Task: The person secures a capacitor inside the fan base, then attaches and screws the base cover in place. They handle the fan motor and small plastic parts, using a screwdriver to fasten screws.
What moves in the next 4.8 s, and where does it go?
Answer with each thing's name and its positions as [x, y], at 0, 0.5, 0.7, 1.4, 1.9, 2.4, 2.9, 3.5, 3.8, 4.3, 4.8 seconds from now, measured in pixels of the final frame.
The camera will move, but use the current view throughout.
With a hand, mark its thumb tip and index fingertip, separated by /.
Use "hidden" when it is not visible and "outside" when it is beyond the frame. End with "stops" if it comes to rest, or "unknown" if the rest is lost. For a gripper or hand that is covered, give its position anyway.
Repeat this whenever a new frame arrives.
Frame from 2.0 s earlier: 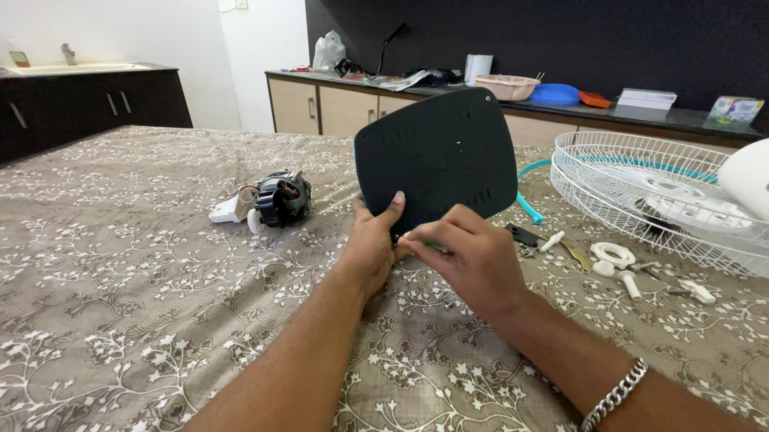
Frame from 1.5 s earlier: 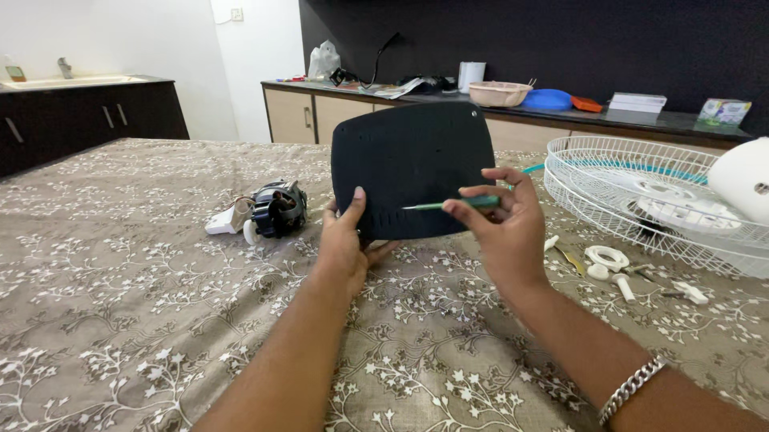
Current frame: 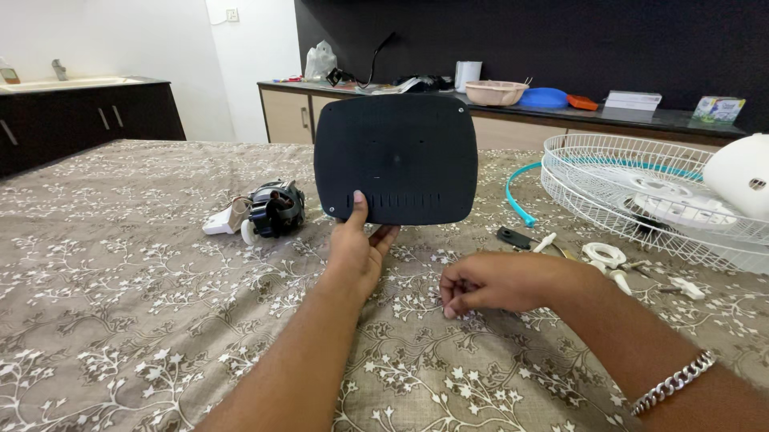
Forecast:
turquoise fan base with black cover: [395, 160] [399, 163] [400, 166] [381, 165] [382, 166] [364, 163] [367, 165] [373, 173] [379, 172] stops
left hand: [357, 194]/[363, 199] [358, 195]/[365, 197] [357, 195]/[360, 197] [368, 193]/[363, 194] [397, 214]/[357, 203] [412, 199]/[387, 198] [415, 210]/[385, 202] [420, 216]/[402, 209] [426, 219]/[393, 213] [426, 216]/[400, 211] [427, 217]/[394, 211]
right hand: [450, 314]/[454, 312] [452, 301]/[451, 298] [454, 304]/[454, 300] [452, 221]/[448, 223] [445, 229]/[435, 230] [469, 221]/[462, 212] [458, 219]/[450, 214] [458, 224]/[448, 219] [456, 223]/[447, 220] [449, 231]/[445, 211] [450, 230]/[453, 216]

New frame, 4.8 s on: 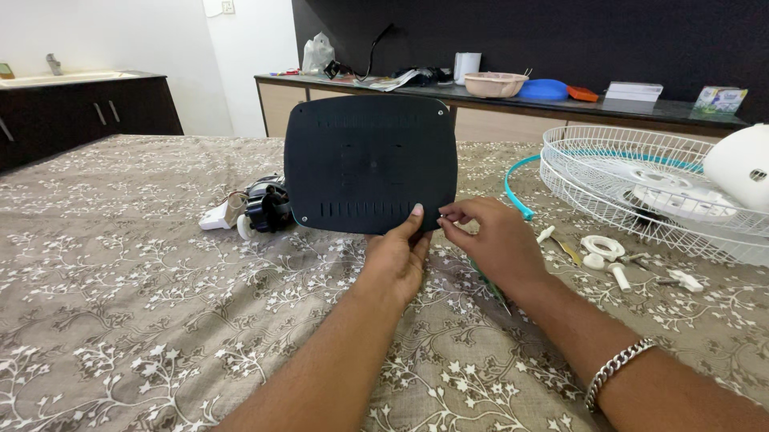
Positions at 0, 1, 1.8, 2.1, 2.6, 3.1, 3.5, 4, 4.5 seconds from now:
green screwdriver: [494, 289] [494, 289] [494, 289] [494, 289] [494, 289] [494, 289] [484, 241] [481, 190] [464, 199]
left hand: [419, 211]/[386, 206] [420, 213]/[383, 205] [427, 216]/[385, 202] [428, 217]/[382, 204] [424, 215]/[377, 204] [406, 202]/[368, 203] [415, 205]/[388, 197] [409, 206]/[407, 207] [414, 205]/[402, 201]
right hand: [442, 224]/[445, 209] [442, 226]/[449, 216] [439, 216]/[459, 229] [441, 219]/[456, 221] [442, 226]/[454, 232] [459, 237]/[485, 241] [471, 221]/[463, 220] [481, 197]/[491, 180] [463, 206]/[468, 193]

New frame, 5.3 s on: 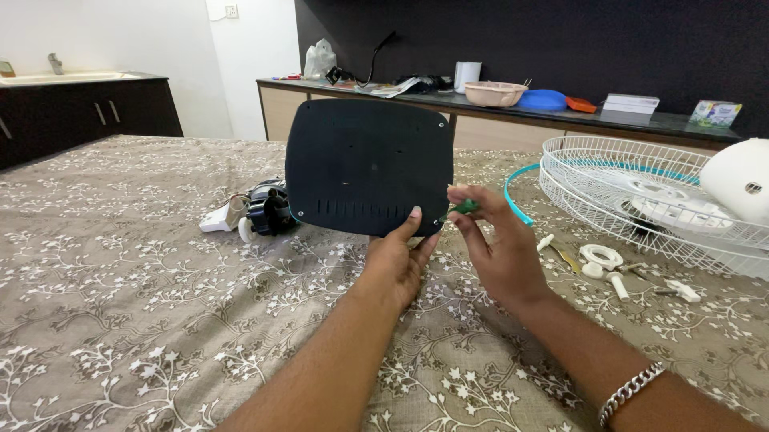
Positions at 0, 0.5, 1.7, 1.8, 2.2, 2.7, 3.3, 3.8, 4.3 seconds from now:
right hand: [455, 219]/[457, 186] [453, 223]/[452, 197] [448, 227]/[447, 192] [451, 227]/[450, 186] [450, 219]/[449, 192] [458, 222]/[455, 184] [455, 221]/[452, 184] [462, 213]/[465, 185] [461, 221]/[462, 201]

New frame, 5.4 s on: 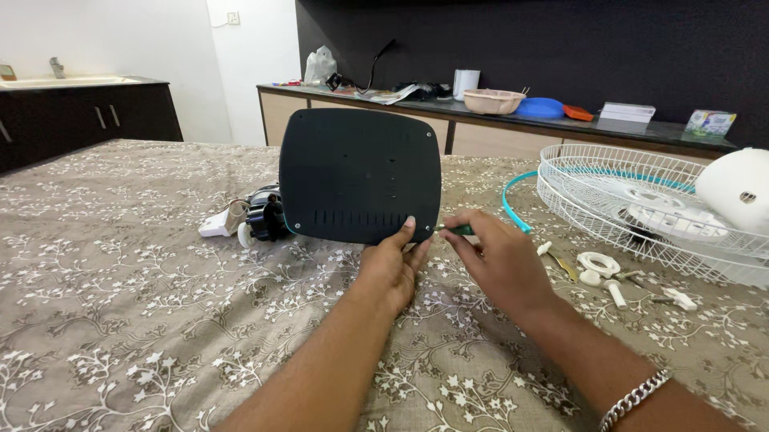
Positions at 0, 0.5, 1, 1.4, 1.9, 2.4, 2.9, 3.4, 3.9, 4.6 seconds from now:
turquoise fan base with black cover: [359, 175] [356, 179] [371, 168] [374, 166] [374, 166] [374, 164] [367, 175] [416, 178] [451, 168] [434, 178]
green screwdriver: [459, 229] [470, 235] [452, 237] [459, 243] [448, 241] [462, 247] [471, 252] [506, 282] stops
small silver screw: [429, 228] [433, 225] [442, 228] [445, 229] [439, 233] [439, 232] [486, 240] stops
left hand: [412, 221]/[404, 218] [411, 222]/[406, 222] [419, 226]/[401, 216] [420, 227]/[402, 216] [418, 227]/[402, 217] [415, 230]/[399, 216] [422, 226]/[405, 220] [416, 219]/[413, 224] [422, 225]/[394, 211] [417, 212]/[375, 197]
right hand: [445, 237]/[452, 221] [457, 235]/[463, 235] [459, 240]/[468, 248] [456, 252]/[462, 254] [448, 246]/[445, 253] [448, 239]/[447, 249] [464, 263]/[461, 261] [489, 286]/[485, 272] [444, 330]/[448, 317] [455, 310]/[453, 307]

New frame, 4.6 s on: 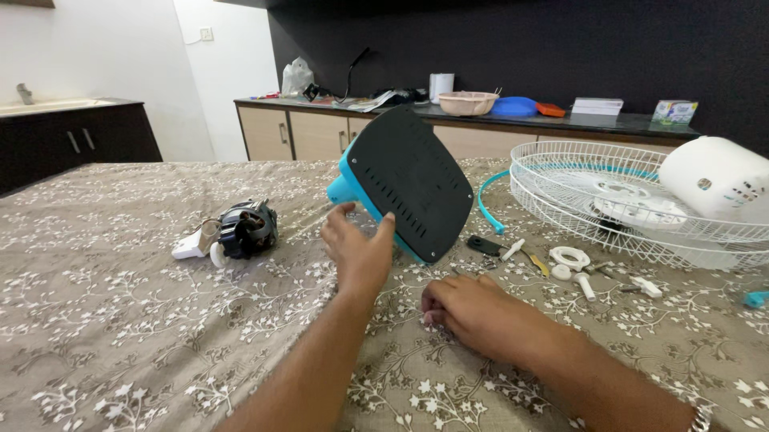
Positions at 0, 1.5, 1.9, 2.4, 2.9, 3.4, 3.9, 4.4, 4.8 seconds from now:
turquoise fan base with black cover: [404, 184] [356, 219] [378, 202] [382, 206] [380, 208] [387, 214] [391, 214] stops
green screwdriver: [457, 274] [457, 274] [457, 274] [457, 274] [457, 274] [457, 274] [457, 274] [470, 299] [420, 227]
small silver screw: hidden [427, 284] [422, 271] [412, 259] [326, 179] [318, 183] [328, 177] stops
left hand: [389, 219]/[348, 206] [300, 197]/[272, 173] [329, 196]/[308, 167] [324, 193]/[309, 169] [324, 199]/[308, 169] [326, 201]/[311, 170] [332, 193]/[307, 167] [342, 172]/[330, 170] [340, 177]/[332, 161]
right hand: [431, 315]/[430, 311] [431, 287]/[430, 284] [435, 279]/[421, 272] [422, 267]/[415, 264] [335, 179]/[328, 179] [322, 183]/[322, 184] [364, 181]/[375, 193] [462, 317]/[483, 307] [439, 239]/[432, 237]

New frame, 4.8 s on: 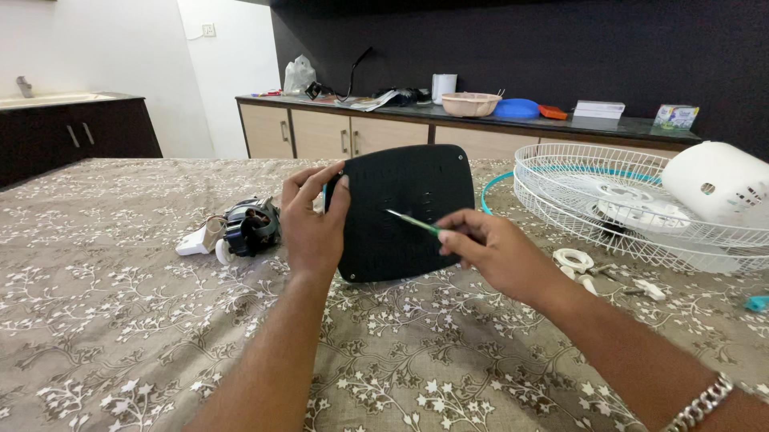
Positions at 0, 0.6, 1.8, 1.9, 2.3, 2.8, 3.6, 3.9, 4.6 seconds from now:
green screwdriver: [430, 228] [372, 164] [358, 183] [353, 185] [340, 189] [354, 197] [343, 189] [336, 192] [330, 188]
left hand: [347, 179]/[339, 162] [338, 185]/[324, 175] [342, 187]/[331, 175] [340, 186]/[331, 176] [341, 189]/[326, 173] [346, 197]/[330, 174] stops
right hand: [445, 241]/[438, 239] [370, 166]/[382, 148] [358, 183]/[363, 154] [356, 187]/[351, 149] [352, 188]/[340, 166] [358, 193]/[347, 172] [368, 192]/[353, 166] [353, 189]/[343, 166] [346, 179]/[331, 156]

